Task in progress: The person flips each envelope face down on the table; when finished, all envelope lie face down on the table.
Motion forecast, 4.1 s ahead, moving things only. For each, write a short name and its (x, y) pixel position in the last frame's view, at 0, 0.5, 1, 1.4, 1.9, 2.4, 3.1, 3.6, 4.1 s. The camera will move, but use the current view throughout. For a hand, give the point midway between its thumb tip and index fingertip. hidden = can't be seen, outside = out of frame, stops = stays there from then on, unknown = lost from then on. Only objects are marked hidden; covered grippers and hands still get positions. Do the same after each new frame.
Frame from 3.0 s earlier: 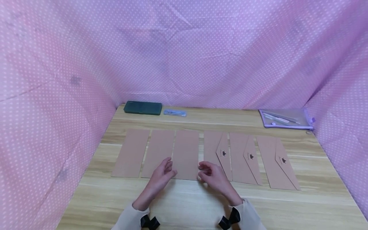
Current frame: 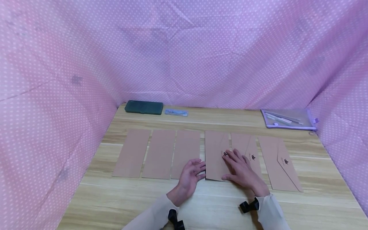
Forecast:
left hand: (199, 166) (204, 166) (208, 168) (210, 166) (213, 166) (218, 168) (221, 170) (219, 172) (215, 171)
right hand: (222, 168) (222, 166) (219, 164) (216, 160) (217, 152) (218, 147) (217, 146) (222, 146) (228, 152)

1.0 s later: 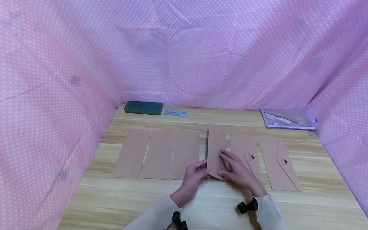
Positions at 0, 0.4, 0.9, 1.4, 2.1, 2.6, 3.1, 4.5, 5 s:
brown paper envelope: (217, 153) (216, 152) (216, 150) (219, 148) (219, 148) (221, 150) (222, 152) (224, 150) (219, 153)
left hand: (208, 168) (209, 166) (212, 166) (217, 169) (221, 171) (218, 173) (215, 171) (211, 167) (206, 170)
right hand: (219, 164) (216, 160) (216, 152) (217, 147) (217, 146) (221, 146) (228, 152) (231, 155) (233, 164)

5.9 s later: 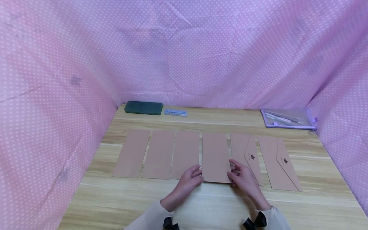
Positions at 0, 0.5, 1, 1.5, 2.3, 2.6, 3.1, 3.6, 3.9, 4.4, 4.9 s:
left hand: (201, 174) (201, 175) (202, 176) (205, 173) (228, 180) (235, 179) (246, 177) (249, 174) (240, 166) (233, 160) (232, 159)
right hand: (228, 168) (227, 167) (227, 168) (237, 166) (256, 158) (252, 157) (250, 164) stops

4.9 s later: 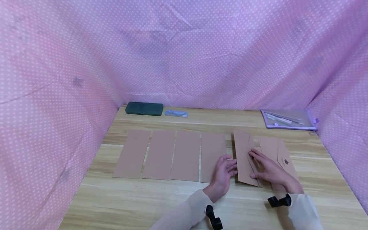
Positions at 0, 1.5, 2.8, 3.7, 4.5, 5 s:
left hand: (232, 160) (242, 161) (241, 169) (240, 174) stops
right hand: (249, 165) (251, 157) (262, 158) (263, 158) (265, 168) (264, 176)

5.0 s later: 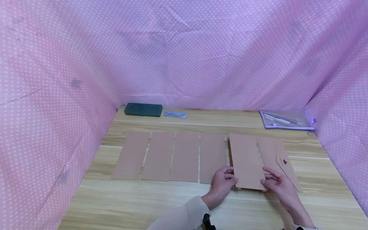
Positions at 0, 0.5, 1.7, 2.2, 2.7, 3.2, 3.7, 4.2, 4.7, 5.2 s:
right hand: (262, 176) (260, 177) (261, 176) (261, 176) (276, 173) (290, 167) (286, 169) (285, 170) stops

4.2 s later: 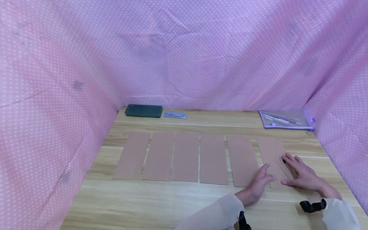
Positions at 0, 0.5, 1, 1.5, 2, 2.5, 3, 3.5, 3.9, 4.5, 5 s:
left hand: (275, 173) (273, 170) (266, 166) (269, 167) (268, 166) (264, 166) (262, 163) (260, 162) (264, 159) (270, 157) (273, 161)
right hand: (284, 169) (283, 170) (283, 170) (283, 169) (282, 169) (282, 169) (283, 167) (281, 161) (282, 157) (287, 154) (286, 155)

